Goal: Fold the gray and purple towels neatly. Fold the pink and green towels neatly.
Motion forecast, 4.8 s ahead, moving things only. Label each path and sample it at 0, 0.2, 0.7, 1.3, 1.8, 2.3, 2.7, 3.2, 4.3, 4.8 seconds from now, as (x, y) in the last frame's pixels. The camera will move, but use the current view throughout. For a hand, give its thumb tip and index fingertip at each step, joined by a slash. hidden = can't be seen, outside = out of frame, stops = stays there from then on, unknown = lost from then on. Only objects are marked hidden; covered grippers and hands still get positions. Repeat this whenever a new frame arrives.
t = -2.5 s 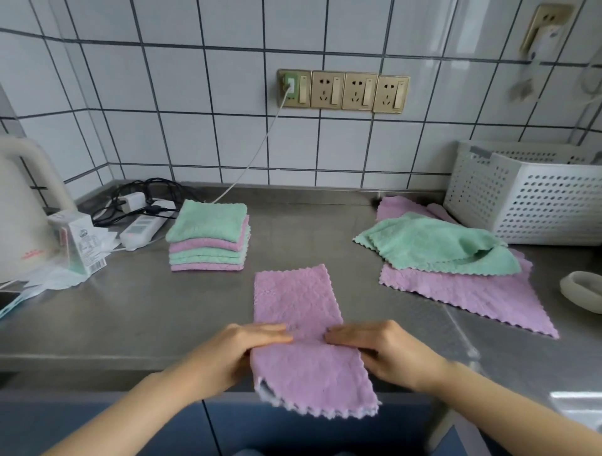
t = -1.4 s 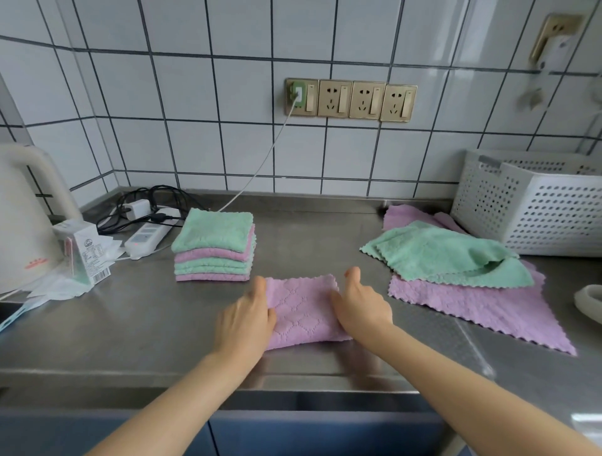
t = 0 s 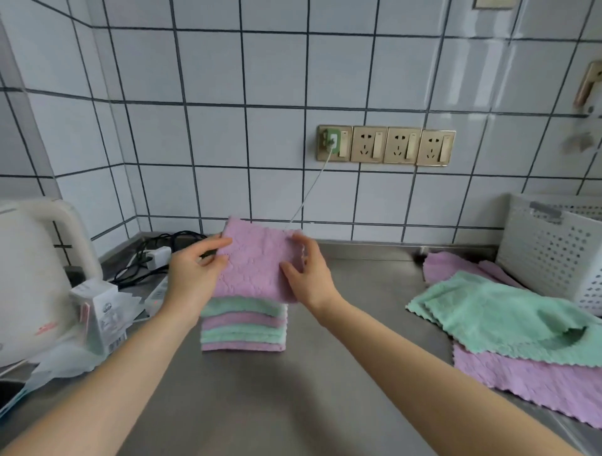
purple and gray towel: (258, 261) (246, 281) stops
green and pink towel: (494, 312) (494, 312) (494, 312) (494, 312) (491, 313) (498, 304) (497, 311) (376, 404) (367, 391) (367, 394)
left hand: (224, 259)/(229, 237) (216, 282)/(221, 266) (213, 290)/(215, 277) (324, 301)/(334, 289) (444, 343)/(451, 328) (471, 312)/(470, 322) (395, 296)/(403, 294) (307, 318)/(292, 332) outside/(391, 443) outside/(367, 442)
right hand: (287, 264)/(291, 235) (274, 278)/(273, 261) (269, 282)/(268, 272) (412, 322)/(401, 314) (465, 344)/(468, 340) (521, 307)/(524, 314) outside (503, 300)/(506, 313) outside outside/(457, 454)

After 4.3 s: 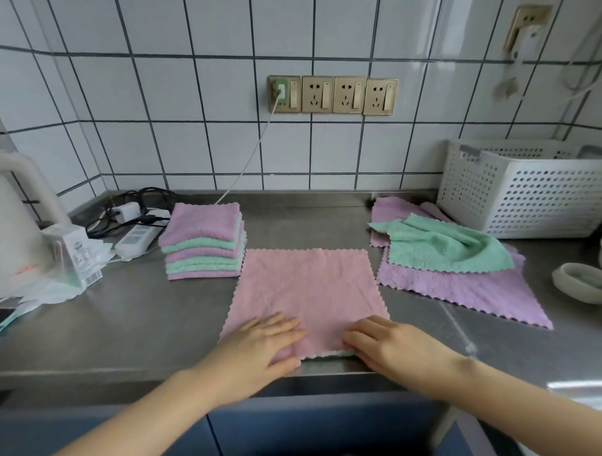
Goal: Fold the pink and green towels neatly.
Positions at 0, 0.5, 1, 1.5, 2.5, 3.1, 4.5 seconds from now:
green and pink towel: (306, 299) (306, 301) (321, 322) (319, 313) (313, 306) (298, 314) (292, 307)
left hand: (303, 361)/(311, 322) (290, 358)/(292, 322) (245, 368)/(237, 369) (252, 288)/(233, 291) (309, 361)/(311, 320) (345, 356)/(341, 309) (259, 294)/(247, 312)
right hand: (358, 355)/(347, 346) (378, 334)/(359, 326) (426, 343)/(427, 351) (379, 281)/(385, 290) (362, 338)/(346, 331) (368, 333)/(358, 330) (323, 284)/(331, 302)

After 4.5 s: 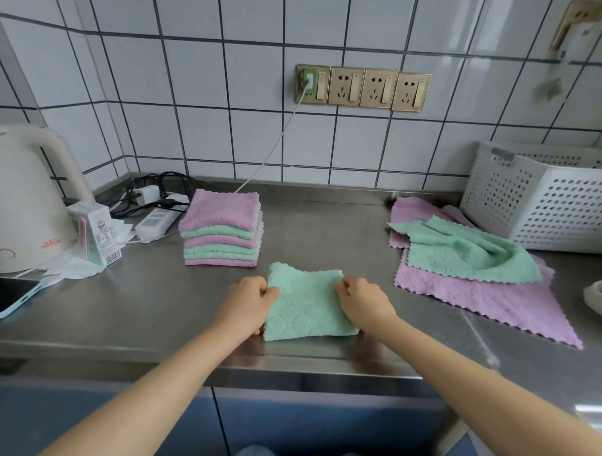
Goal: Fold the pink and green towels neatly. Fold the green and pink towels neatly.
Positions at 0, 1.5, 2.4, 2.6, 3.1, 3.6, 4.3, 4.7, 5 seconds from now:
green and pink towel: (307, 303) (305, 292) (224, 203) stops
green and pink towel: (466, 252) (466, 252) (466, 252) (466, 252) (466, 252) (466, 252) (448, 238) (410, 215) (365, 232)
left hand: (276, 287)/(263, 304) (278, 283)/(273, 246) (214, 208)/(215, 197) (215, 209)/(209, 187) (211, 197)/(214, 182) (378, 240)/(385, 231) (439, 231)/(443, 225) (374, 177)/(394, 165) (334, 132)/(340, 120)
right hand: (340, 282)/(347, 301) (333, 301)/(340, 264) (251, 207)/(247, 195) (247, 209)/(248, 194) (273, 216)/(279, 199) (441, 253)/(433, 242) (489, 227)/(483, 218) (491, 201)/(491, 198) (487, 143)/(493, 170)

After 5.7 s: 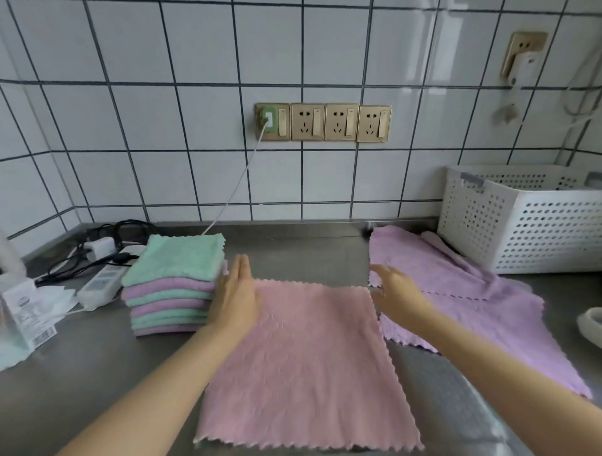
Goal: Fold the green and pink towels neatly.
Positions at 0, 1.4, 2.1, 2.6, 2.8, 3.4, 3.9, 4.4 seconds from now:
green and pink towel: (306, 357) (306, 366) (301, 351) (295, 353) (299, 354) (290, 357) (325, 407) (326, 407)
left hand: (250, 290)/(240, 262) (187, 384)/(194, 377) (217, 329)/(212, 339) (298, 402)/(298, 361) (290, 449)/(294, 380) (335, 445)/(326, 374) outside/(330, 409) (271, 432)/(308, 409)
right hand: (377, 291)/(371, 267) (405, 379)/(410, 388) (372, 325)/(380, 338) (344, 380)/(330, 364) (349, 416)/(329, 401) (358, 411)/(335, 405) (409, 427)/(378, 399) (373, 426)/(366, 427)

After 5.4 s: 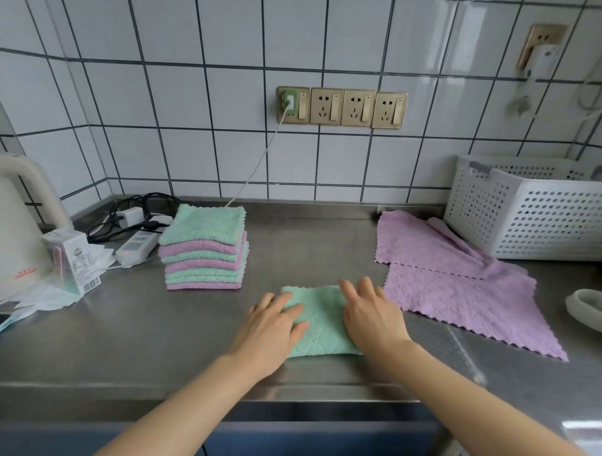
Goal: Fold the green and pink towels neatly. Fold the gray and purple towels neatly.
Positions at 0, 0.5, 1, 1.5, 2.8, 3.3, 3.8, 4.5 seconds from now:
green and pink towel: (322, 322) (325, 321) (281, 243) (209, 227) (202, 221) stops
purple and gray towel: (431, 247) (431, 247) (431, 247) (431, 247) (431, 247) (427, 247) (413, 226) (361, 223)
left hand: (308, 319)/(303, 297) (302, 321)/(298, 286) (248, 229)/(248, 203) (181, 225)/(166, 207) (348, 254)/(352, 250) (418, 266)/(418, 261) (395, 235)/(397, 221) (310, 189)/(319, 175)
right hand: (357, 318)/(351, 296) (363, 320)/(369, 329) (297, 248)/(317, 226) (232, 222)/(230, 207) (416, 263)/(413, 258) (479, 302)/(473, 286) (444, 247)/(419, 236) (451, 185)/(443, 185)

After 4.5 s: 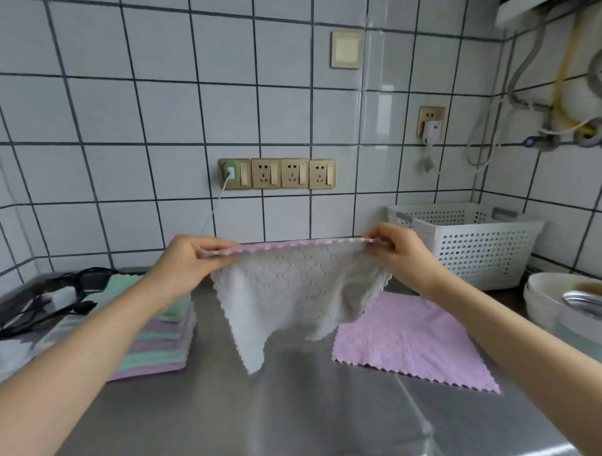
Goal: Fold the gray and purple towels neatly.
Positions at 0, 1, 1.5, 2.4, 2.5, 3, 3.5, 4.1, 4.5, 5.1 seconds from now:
purple and gray towel: (296, 287) (278, 385) (268, 381) (268, 383) (267, 394) (266, 391) (267, 380) (271, 381) (263, 384) (257, 394)
left hand: (242, 262)/(248, 250) (247, 344)/(245, 303) (245, 436)/(249, 382) (185, 445)/(198, 449) (187, 447)/outside (188, 381)/(171, 402) (188, 361)/(179, 377) (192, 373)/(187, 359) outside/(263, 401) (283, 444)/(282, 394)
right hand: (368, 246)/(361, 246) (309, 338)/(301, 312) (317, 410)/(308, 371) (370, 412)/(355, 407) (367, 410)/(361, 409) (333, 352)/(343, 367) (335, 343)/(340, 350) (341, 336)/(349, 336) (320, 419)/(303, 389) (341, 431)/(328, 427)

